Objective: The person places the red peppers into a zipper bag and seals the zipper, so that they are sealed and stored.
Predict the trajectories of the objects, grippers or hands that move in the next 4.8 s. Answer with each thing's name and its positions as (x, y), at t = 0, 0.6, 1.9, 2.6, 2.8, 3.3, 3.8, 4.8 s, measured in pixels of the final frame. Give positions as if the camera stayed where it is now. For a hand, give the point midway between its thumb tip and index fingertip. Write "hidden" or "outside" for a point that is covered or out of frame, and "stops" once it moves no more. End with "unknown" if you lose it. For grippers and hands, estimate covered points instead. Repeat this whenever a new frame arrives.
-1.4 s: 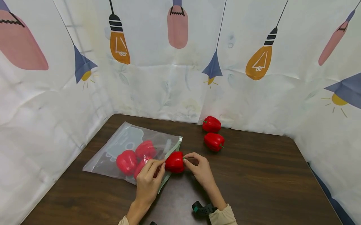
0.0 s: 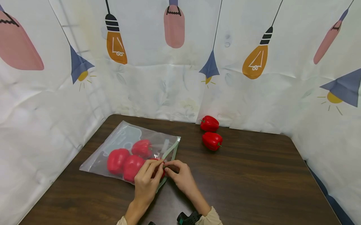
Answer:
red bell pepper: (157, 167) (147, 168) (139, 168) stops
right hand: (157, 169) (154, 171) (166, 165) (190, 149) (196, 145) (209, 139) (213, 138) (209, 140)

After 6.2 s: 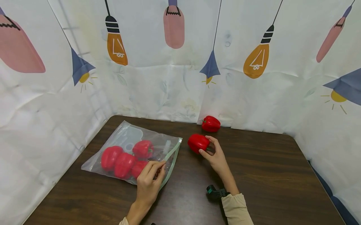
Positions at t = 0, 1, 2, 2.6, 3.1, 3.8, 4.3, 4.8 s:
red bell pepper: (199, 143) (186, 156) (173, 158) (163, 156) (159, 155) (151, 153) stops
right hand: (198, 144) (186, 156) (173, 158) (163, 157) (160, 158) (153, 164) (151, 165) (166, 161)

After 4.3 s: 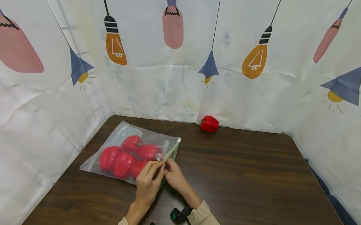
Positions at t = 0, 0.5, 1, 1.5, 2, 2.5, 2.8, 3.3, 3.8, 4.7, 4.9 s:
red bell pepper: (209, 124) (209, 124) (209, 124) (209, 124) (209, 124) (209, 124) (208, 124) (207, 125) (201, 134) (177, 163) (171, 163)
right hand: (151, 165) (165, 161) (190, 140) (204, 127) (208, 127) (209, 127) (209, 128) (206, 129) (202, 139) (178, 165) (171, 164)

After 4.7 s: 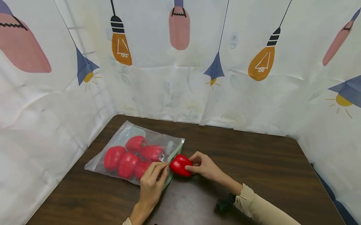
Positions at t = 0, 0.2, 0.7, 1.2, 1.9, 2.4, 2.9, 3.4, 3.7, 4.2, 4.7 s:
red bell pepper: (182, 166) (176, 165) (165, 160) (161, 155) stops
left hand: (162, 167) (162, 167) (164, 167) (164, 168) (166, 170) (169, 171) (165, 169) (166, 148) (172, 138) (177, 137) (177, 140)
right hand: (183, 166) (175, 165) (166, 163) (163, 163) (162, 167) (159, 173) (172, 160) (182, 149) (181, 143) (177, 143) (177, 144)

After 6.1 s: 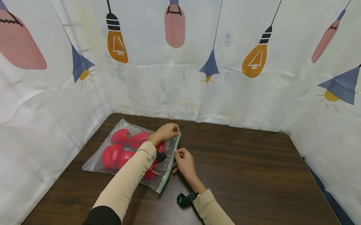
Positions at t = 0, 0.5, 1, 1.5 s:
right hand: (168, 153) (165, 161) (163, 169) (159, 181)

